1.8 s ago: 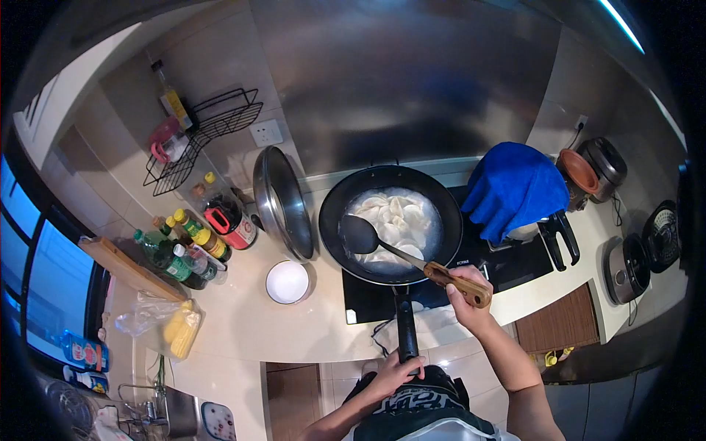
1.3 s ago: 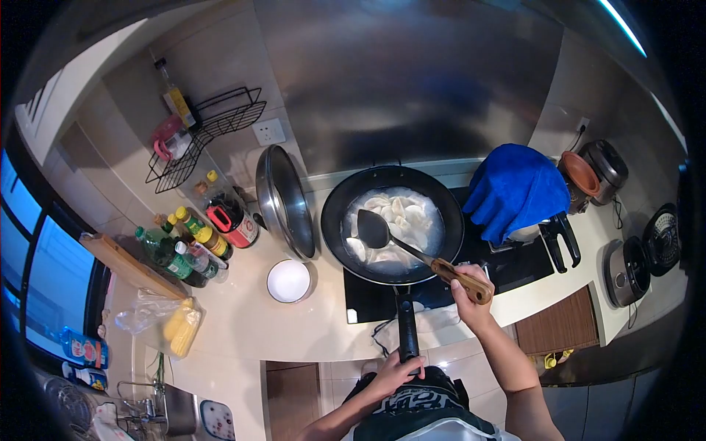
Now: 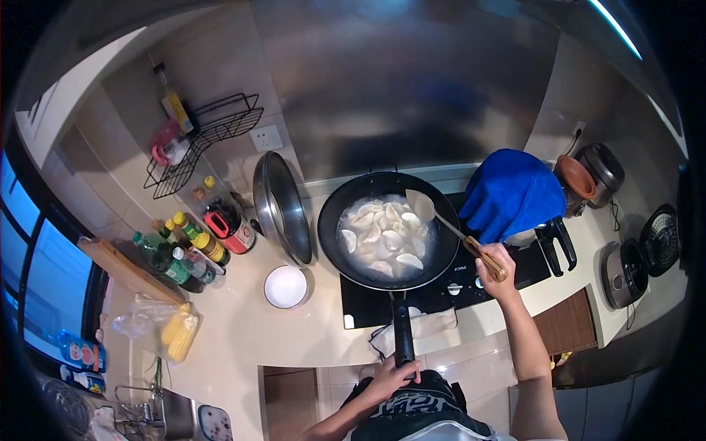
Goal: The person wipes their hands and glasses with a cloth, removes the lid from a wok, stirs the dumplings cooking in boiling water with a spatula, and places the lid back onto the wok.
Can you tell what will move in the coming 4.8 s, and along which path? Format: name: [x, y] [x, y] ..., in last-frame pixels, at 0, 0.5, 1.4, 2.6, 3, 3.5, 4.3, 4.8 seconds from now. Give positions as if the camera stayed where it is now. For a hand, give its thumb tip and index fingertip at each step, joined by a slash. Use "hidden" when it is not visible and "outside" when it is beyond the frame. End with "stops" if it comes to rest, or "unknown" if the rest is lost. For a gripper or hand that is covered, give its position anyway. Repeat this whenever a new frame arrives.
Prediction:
grey spatula with wooden handle: [456, 232] [464, 232] [458, 242] [439, 242] [445, 228] [428, 233] [447, 214] [430, 214]
right hand: [480, 261]/[483, 251] [493, 262]/[496, 252] [490, 267]/[493, 258] [471, 275]/[474, 265] [471, 264]/[475, 253] [449, 262]/[453, 251] [476, 234]/[478, 227] [456, 240]/[459, 231]

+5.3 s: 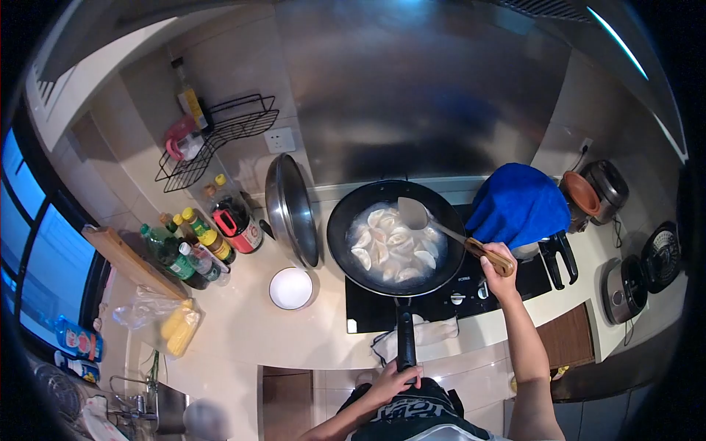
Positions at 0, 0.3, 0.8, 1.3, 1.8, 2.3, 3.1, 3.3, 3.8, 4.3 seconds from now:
grey spatula with wooden handle: [455, 235] [459, 240] [448, 230] [463, 222] [452, 234] [433, 220] [433, 230] [432, 233] [437, 239] [411, 247]
right hand: [483, 257]/[485, 249] [497, 264]/[499, 255] [479, 252]/[480, 242] [507, 236]/[508, 227] [479, 244]/[481, 235] [456, 207]/[459, 208] [457, 224]/[461, 221] [457, 235]/[461, 230] [464, 260]/[468, 250] [430, 274]/[434, 262]

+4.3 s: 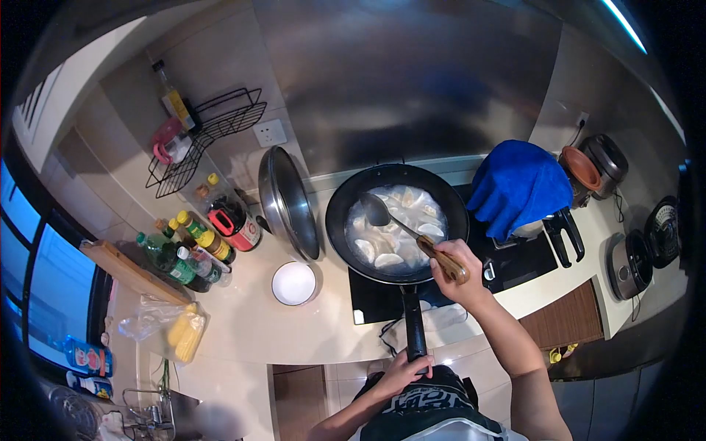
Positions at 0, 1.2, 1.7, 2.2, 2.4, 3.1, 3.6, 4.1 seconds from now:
grey spatula with wooden handle: [414, 234] [470, 205] [479, 223] [484, 235] [485, 238] [488, 245] [493, 238] [482, 232]
right hand: [435, 260]/[439, 248] [495, 230]/[499, 222] [501, 249]/[505, 240] [511, 265]/[515, 254] [515, 266]/[519, 256] [526, 270]/[529, 258] [529, 263]/[532, 251] [520, 249]/[520, 236]

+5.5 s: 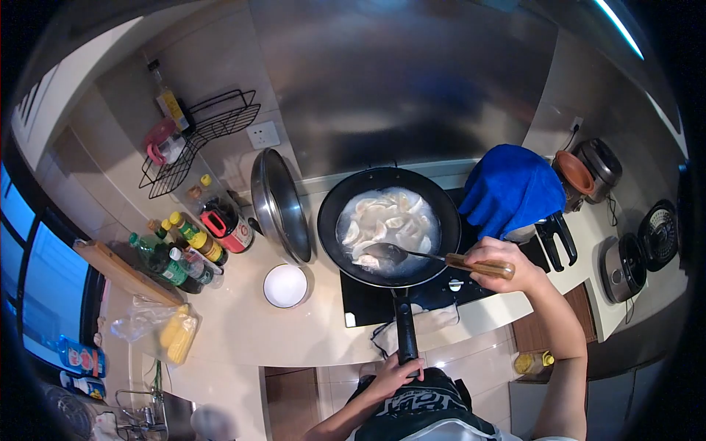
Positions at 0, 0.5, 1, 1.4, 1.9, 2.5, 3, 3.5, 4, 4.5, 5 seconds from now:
grey spatula with wooden handle: [438, 258] [484, 226] [481, 236] [480, 237] [479, 243] [449, 247] [481, 233] [482, 222] [478, 239] stops
right hand: [476, 278]/[470, 262] [516, 240]/[518, 230] [509, 235]/[511, 229] [511, 239]/[513, 231] [511, 242]/[514, 235] [474, 258]/[478, 248] [510, 249]/[514, 242] [507, 244]/[511, 235] [505, 264]/[509, 254] [513, 261]/[516, 252] [510, 262]/[515, 252]

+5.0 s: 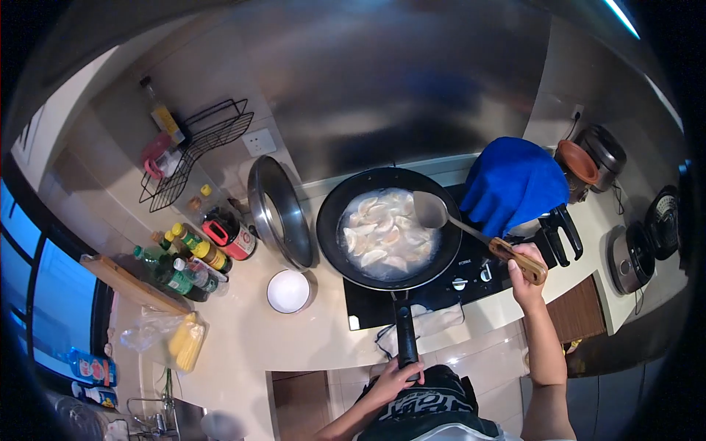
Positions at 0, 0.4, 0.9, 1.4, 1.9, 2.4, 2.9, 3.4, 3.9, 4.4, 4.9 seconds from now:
grey spatula with wooden handle: [478, 235] [468, 228] [435, 263] [422, 277] [438, 257] [454, 241] [425, 233] [415, 229] [397, 234] [415, 233] [405, 236]
left hand: [420, 363]/[419, 363] [375, 356]/[377, 353] [356, 379]/[344, 365] [360, 379]/[351, 366] [364, 380]/[356, 369] stops
right hand: [511, 261]/[515, 250] [503, 254]/[507, 244] [475, 291]/[480, 279] [458, 313]/[458, 304] [479, 261]/[481, 252] [489, 268]/[493, 256] [460, 247]/[463, 237] [449, 234]/[451, 227] [429, 244]/[432, 235] [447, 243]/[451, 233] [439, 246]/[441, 237]

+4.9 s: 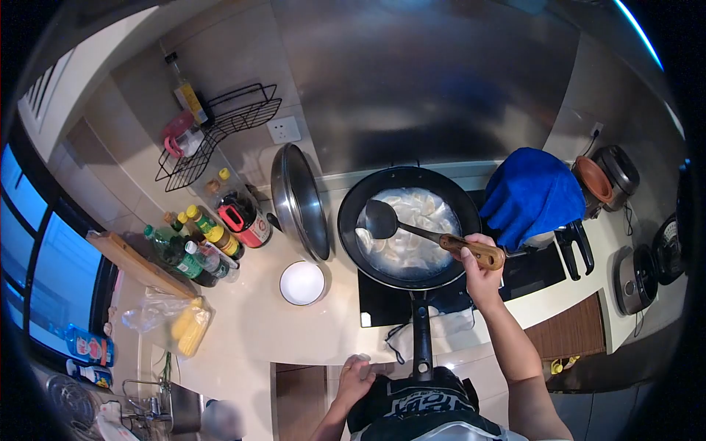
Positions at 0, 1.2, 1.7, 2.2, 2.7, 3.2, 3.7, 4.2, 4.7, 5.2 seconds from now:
grey spatula with wooden handle: [432, 236] [446, 247] [442, 242] [449, 235] [421, 231] [416, 232] [449, 222] [448, 229] [443, 227] [488, 226]
left hand: [373, 374]/[366, 362] [374, 372]/[367, 361] [373, 375]/[366, 363] [372, 375]/[363, 363] [372, 374]/[365, 362] [372, 374]/[365, 362] [370, 374]/[363, 362] [368, 372]/[362, 360] [358, 363]/[354, 351] [264, 269]/[258, 258]
right hand: [465, 249]/[468, 240] [477, 263]/[480, 255] [485, 240]/[485, 235] [500, 224]/[496, 224] [444, 255]/[449, 243] [438, 250]/[444, 240] [477, 239]/[481, 229] [474, 252]/[479, 243] [467, 276]/[457, 257] [527, 252]/[530, 244]

